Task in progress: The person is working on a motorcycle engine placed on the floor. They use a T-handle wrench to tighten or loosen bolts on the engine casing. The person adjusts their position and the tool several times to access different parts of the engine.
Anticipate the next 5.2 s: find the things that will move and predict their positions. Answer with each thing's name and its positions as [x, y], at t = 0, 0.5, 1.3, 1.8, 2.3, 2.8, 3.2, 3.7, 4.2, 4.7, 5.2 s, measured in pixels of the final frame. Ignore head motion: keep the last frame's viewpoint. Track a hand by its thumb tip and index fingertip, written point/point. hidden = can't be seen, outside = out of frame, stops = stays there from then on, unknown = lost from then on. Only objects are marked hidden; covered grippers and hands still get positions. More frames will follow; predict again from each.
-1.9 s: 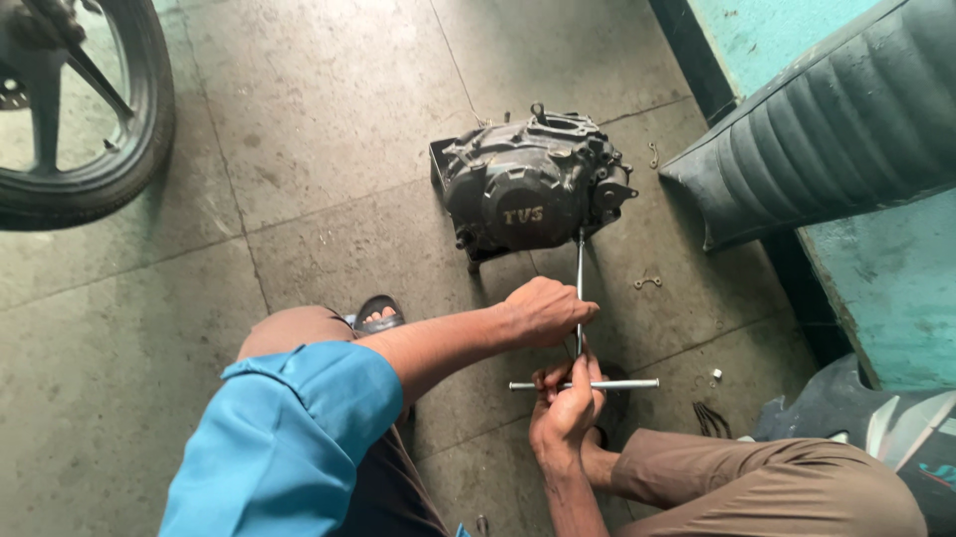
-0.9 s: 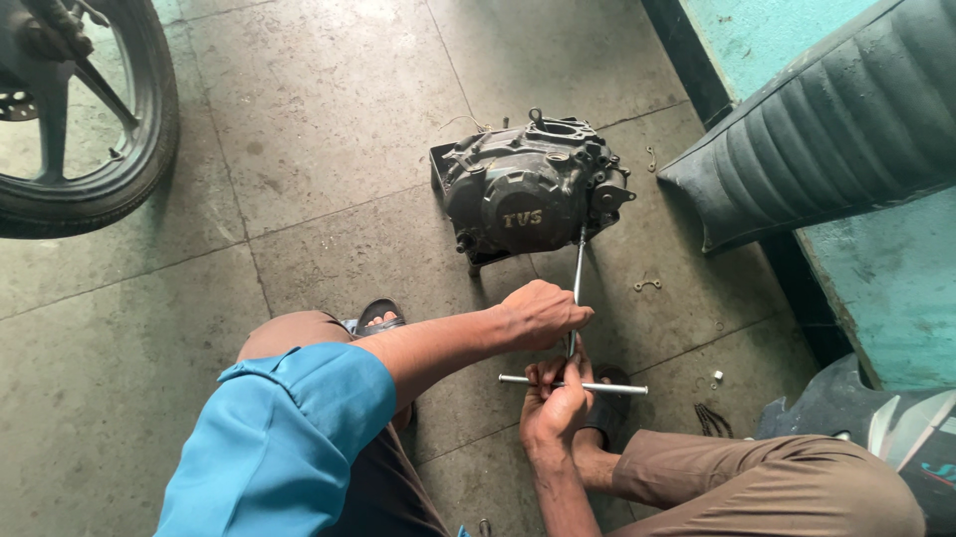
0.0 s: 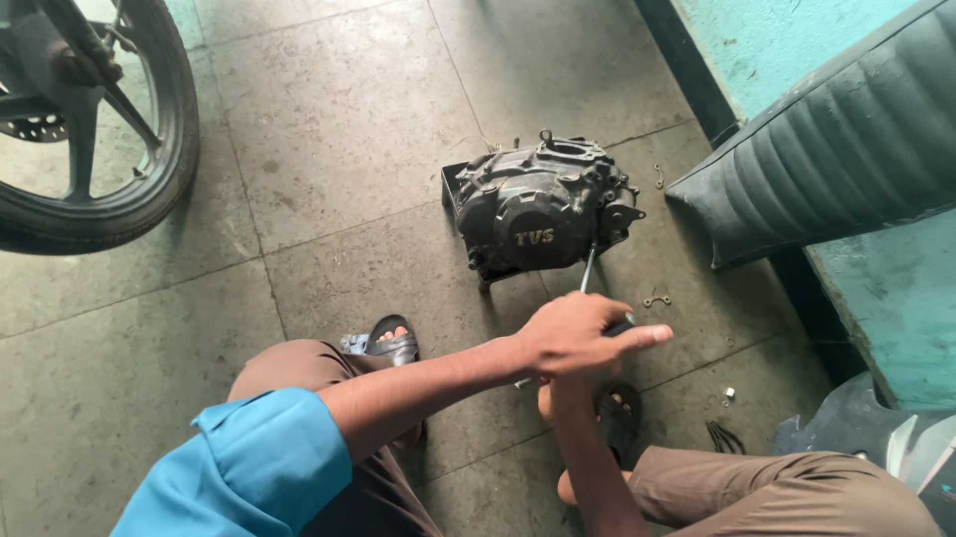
silver T-handle socket wrench: [577, 316] [586, 307] [583, 317] [589, 321] [582, 322] [596, 325] [591, 328] [594, 331] [589, 336] [593, 331] [576, 337]
left hand: [655, 339]/[602, 344] [534, 309]/[541, 354] [512, 289]/[503, 310] [593, 303]/[584, 329] [588, 307]/[582, 331] [599, 312]/[593, 335] [599, 310]/[595, 334] [600, 313]/[593, 338] [594, 319]/[588, 341] [597, 309]/[590, 335] [587, 321]/[558, 338]
right hand: [587, 336]/[568, 322] [538, 359]/[597, 314] [552, 360]/[562, 329] [605, 384]/[646, 330] [577, 409]/[579, 342] [588, 403]/[582, 364] [554, 412]/[541, 386] [543, 416]/[561, 365] [554, 411]/[570, 365] [561, 418]/[576, 392] [577, 400]/[621, 363]

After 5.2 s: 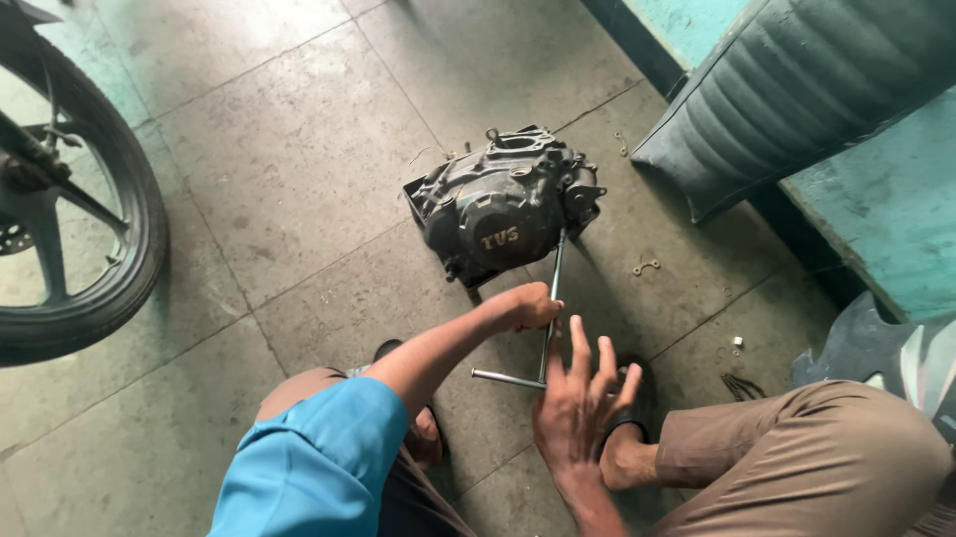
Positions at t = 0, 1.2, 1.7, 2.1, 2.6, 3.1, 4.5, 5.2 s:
left hand: [563, 299]/[539, 322] [564, 299]/[559, 322] [568, 299]/[562, 325] [558, 300]/[550, 324] [558, 298]/[552, 321] [552, 303]/[542, 327] [555, 307]/[538, 326] [552, 303]/[547, 325]
right hand: [560, 380]/[591, 336] [554, 401]/[548, 375] [549, 384]/[536, 367] [506, 416]/[511, 375] [502, 415]/[503, 378] [498, 419]/[518, 365] [529, 361]/[520, 350] [582, 399]/[541, 393]

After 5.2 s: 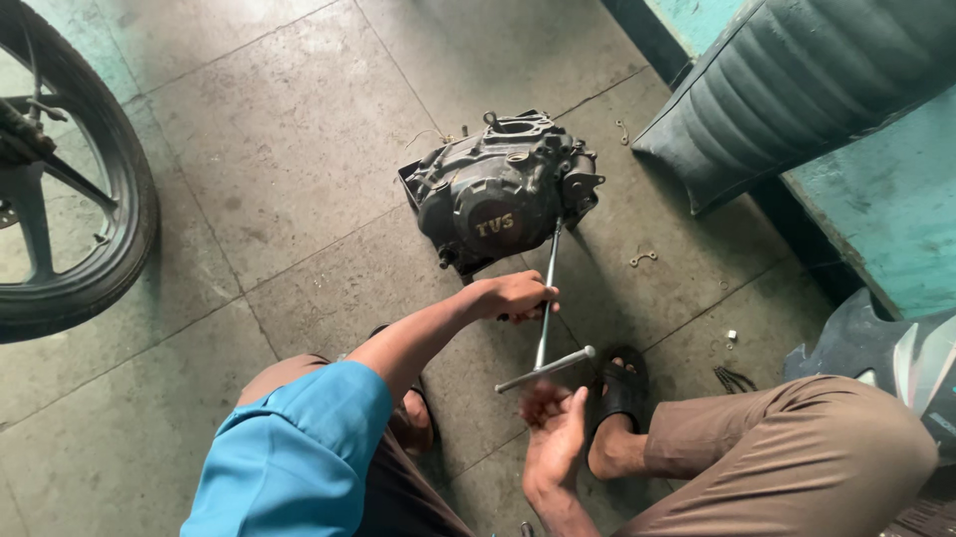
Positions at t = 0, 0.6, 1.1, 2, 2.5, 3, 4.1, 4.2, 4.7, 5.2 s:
silver T-handle socket wrench: [547, 304] [528, 303] [515, 323] [525, 311] [523, 302] [522, 297] [526, 292] stops
left hand: [554, 293]/[549, 315] [544, 292]/[527, 312] [529, 311]/[512, 336] [534, 313]/[506, 328] [530, 307]/[511, 315] [530, 305]/[515, 314] [533, 300]/[519, 306] stops
right hand: [584, 390]/[543, 384] [528, 381]/[511, 346] [563, 220]/[556, 227] [553, 211]/[559, 213] [554, 219]/[553, 213] [548, 209]/[558, 207] [547, 211]/[553, 209] [547, 211]/[552, 209] [558, 224]/[556, 221] [554, 210]/[561, 212]

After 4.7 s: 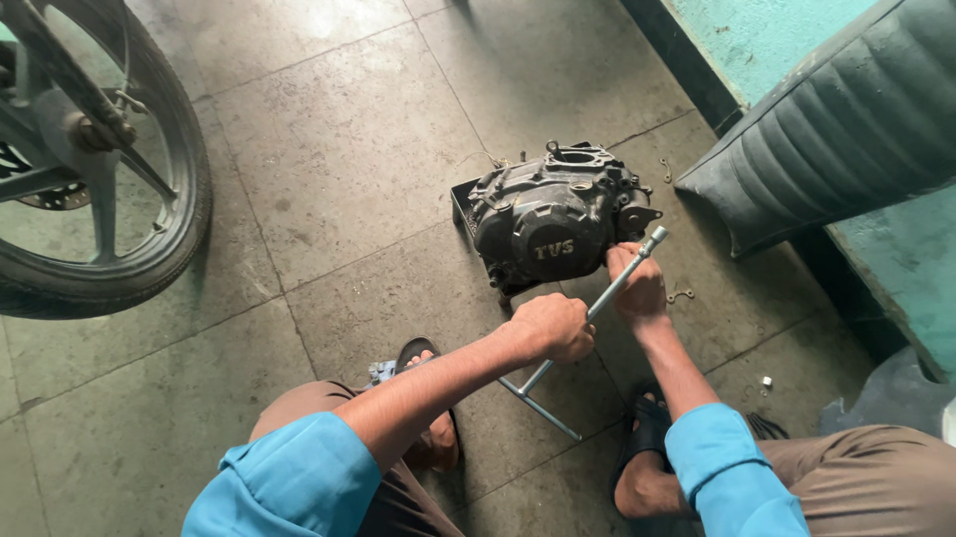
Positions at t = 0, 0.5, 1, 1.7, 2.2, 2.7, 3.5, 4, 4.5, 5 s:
silver T-handle socket wrench: [583, 322] [586, 322] [586, 321] [589, 322] [587, 326] [562, 346] [531, 368] [537, 345] [519, 328] [466, 337]
single dark engine bolt: hidden hidden hidden hidden [665, 311] [638, 343] hidden hidden hidden hidden
bunch of dark bolts: hidden hidden hidden hidden hidden [541, 334] [550, 376] [653, 366] [658, 352] [661, 344]
left hand: [589, 334]/[568, 336] [590, 337]/[570, 337] [591, 336]/[571, 335] [594, 337]/[575, 336] [617, 300]/[577, 351] [517, 274]/[542, 343] [513, 324]/[558, 339] [540, 314]/[560, 361] [527, 308]/[543, 354] [474, 315]/[482, 361]
right hand: [617, 261]/[616, 258] [612, 247]/[620, 250] [615, 256]/[613, 247] [611, 257]/[617, 250] [686, 317]/[684, 304] [641, 355]/[640, 332] [559, 400]/[553, 357] [688, 356]/[662, 343] [868, 400]/[870, 394] [667, 344]/[664, 333]

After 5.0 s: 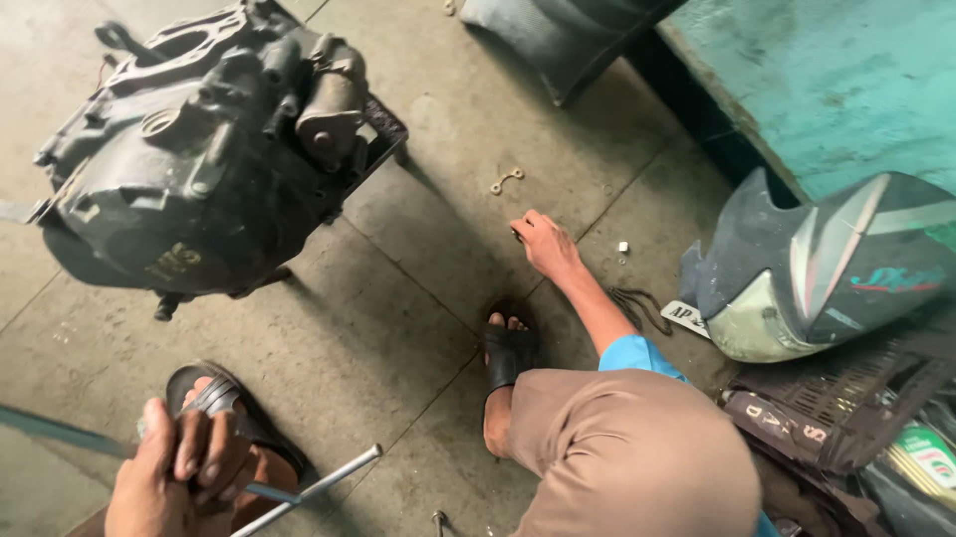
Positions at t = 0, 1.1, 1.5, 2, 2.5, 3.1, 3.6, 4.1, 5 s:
silver T-handle socket wrench: [134, 452] [134, 429] [162, 396] [148, 452] [274, 398] [347, 366] [348, 360] [344, 363] [337, 355]
bunch of dark bolts: [518, 234] [532, 219] stops
left hand: [146, 403]/[182, 468] [147, 390]/[189, 435] [159, 358]/[208, 397] [138, 417]/[168, 448] [269, 381]/[298, 385] [356, 353]/[357, 359] [358, 343]/[351, 343] [351, 353]/[348, 355] [355, 344]/[352, 336]
right hand: [521, 235]/[513, 224] [500, 248]/[445, 210] outside outside outside [370, 416]/[350, 408] [367, 417]/[347, 409] [365, 424]/[350, 423] [341, 446]/[351, 393]

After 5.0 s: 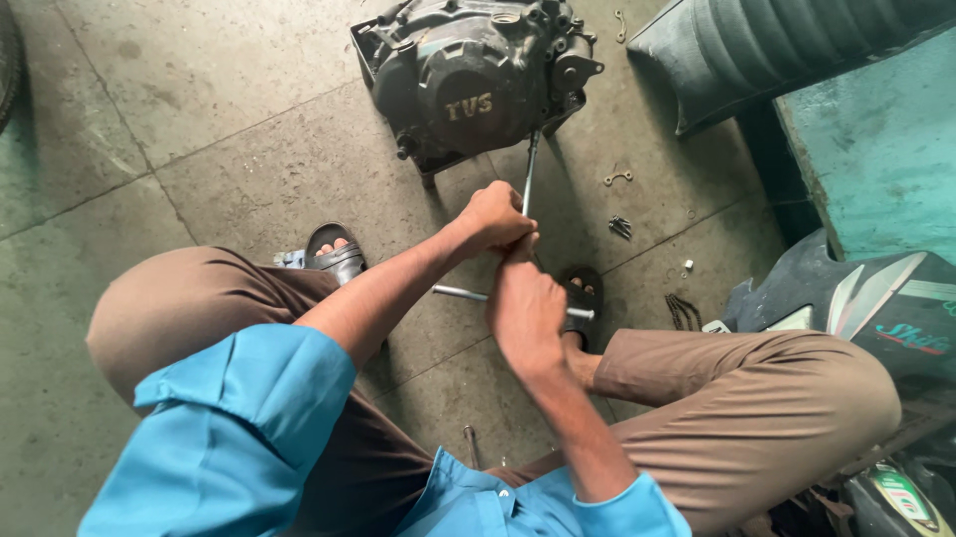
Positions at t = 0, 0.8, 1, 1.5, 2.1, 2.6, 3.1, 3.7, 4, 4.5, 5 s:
left hand: [532, 226]/[521, 224] [531, 223]/[524, 229] [536, 217]/[530, 229] [538, 210]/[530, 221] [539, 207]/[536, 219] [536, 210]/[534, 221] [542, 219]/[535, 230] [537, 216]/[540, 229] [540, 217]/[543, 229] [540, 211]/[545, 225] [538, 209]/[537, 222]
right hand: [512, 285]/[533, 250] [532, 261]/[521, 258] [540, 262]/[520, 259] [521, 258]/[531, 252] [499, 271]/[516, 246] [542, 302]/[636, 274] [527, 297]/[561, 245] [517, 304]/[531, 269] [551, 322]/[630, 312] [570, 279]/[536, 267] [510, 276]/[538, 222]

